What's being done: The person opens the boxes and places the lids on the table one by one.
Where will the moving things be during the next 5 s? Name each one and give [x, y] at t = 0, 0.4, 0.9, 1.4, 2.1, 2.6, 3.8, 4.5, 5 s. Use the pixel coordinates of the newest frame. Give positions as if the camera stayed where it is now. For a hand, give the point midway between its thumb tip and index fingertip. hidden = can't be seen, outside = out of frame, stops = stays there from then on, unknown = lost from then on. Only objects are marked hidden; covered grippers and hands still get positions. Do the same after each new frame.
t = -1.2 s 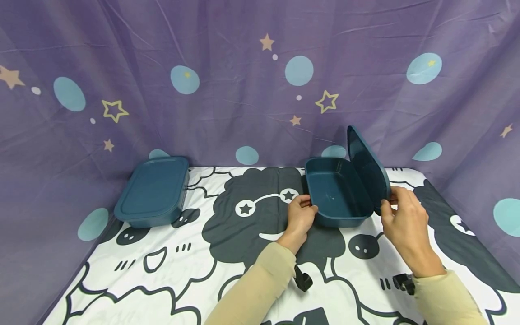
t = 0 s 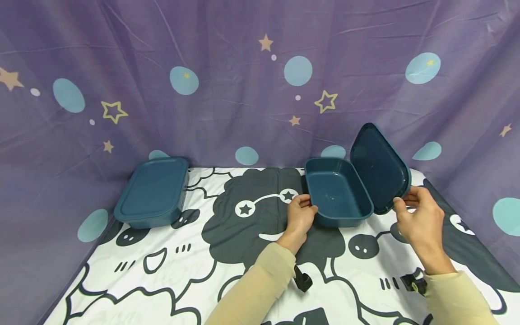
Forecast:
teal plastic lid: [380, 169] [384, 169] [387, 171] [391, 172] [395, 176] [396, 177] [398, 182] [397, 185] [397, 187]
right hand: [396, 194] [400, 195] [402, 198] [406, 200] [410, 202] [411, 204] [411, 208] [410, 212] [410, 213]

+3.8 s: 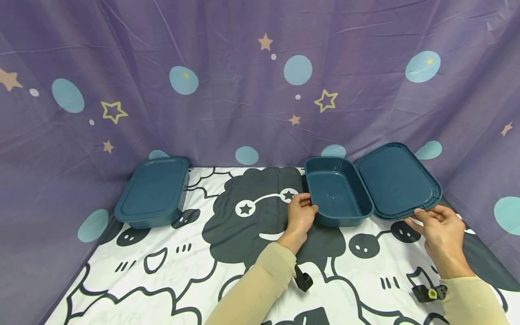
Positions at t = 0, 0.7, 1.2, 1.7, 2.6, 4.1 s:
teal plastic lid: [398, 181] [397, 184] [398, 186] [397, 187] [397, 189] [397, 195]
right hand: [412, 207] [411, 211] [410, 212] [409, 213] [411, 212] [425, 217]

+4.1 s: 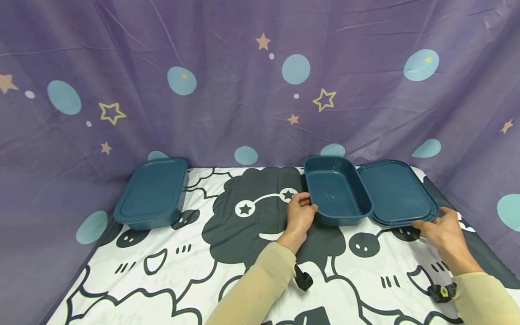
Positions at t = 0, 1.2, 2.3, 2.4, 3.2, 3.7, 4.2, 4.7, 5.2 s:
left hand: [308, 201] [308, 201] [308, 201] [308, 201] [309, 201] [308, 201] [309, 201] [305, 198] [295, 196]
right hand: [425, 215] [424, 220] [422, 223] [422, 224] [425, 226] [424, 225] [423, 224] [421, 216] [409, 204]

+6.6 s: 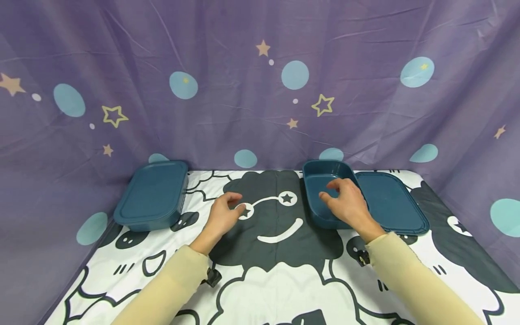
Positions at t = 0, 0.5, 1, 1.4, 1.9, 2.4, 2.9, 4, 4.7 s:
left hand: [237, 201] [216, 205] [198, 207] [185, 206] [162, 204] [130, 203] [112, 204] [112, 212] [117, 214]
right hand: [319, 190] [296, 192] [268, 195] [248, 195] [222, 200] [196, 205] [177, 209] [166, 212] [170, 213]

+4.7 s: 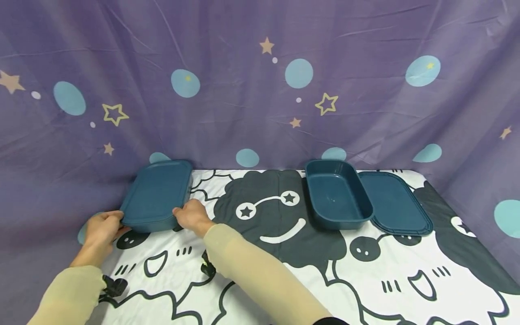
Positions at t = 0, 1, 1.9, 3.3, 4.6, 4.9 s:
teal plastic box with lid: [157, 196] [166, 196] [177, 197] [192, 196] [203, 196] [205, 196]
left hand: [118, 214] [128, 214] [136, 213] [155, 214] [167, 211] [167, 210]
right hand: [172, 213] [184, 214] [196, 215] [210, 213] [221, 214] [223, 214]

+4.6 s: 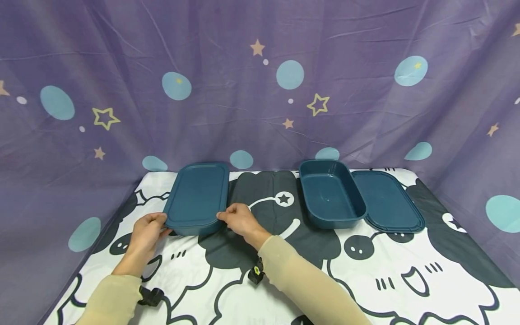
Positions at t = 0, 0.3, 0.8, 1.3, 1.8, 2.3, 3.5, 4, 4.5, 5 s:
teal plastic box with lid: [197, 199] [199, 199] [204, 198] [207, 198] [210, 198] [214, 197] [223, 198] [227, 197] [232, 197] [235, 196]
left hand: [160, 215] [160, 213] [167, 214] [170, 213] [176, 214] [179, 213] [189, 212] [193, 212] [198, 211] [203, 211]
right hand: [215, 216] [217, 216] [222, 215] [225, 215] [229, 214] [232, 214] [242, 214] [247, 214] [251, 214] [256, 214]

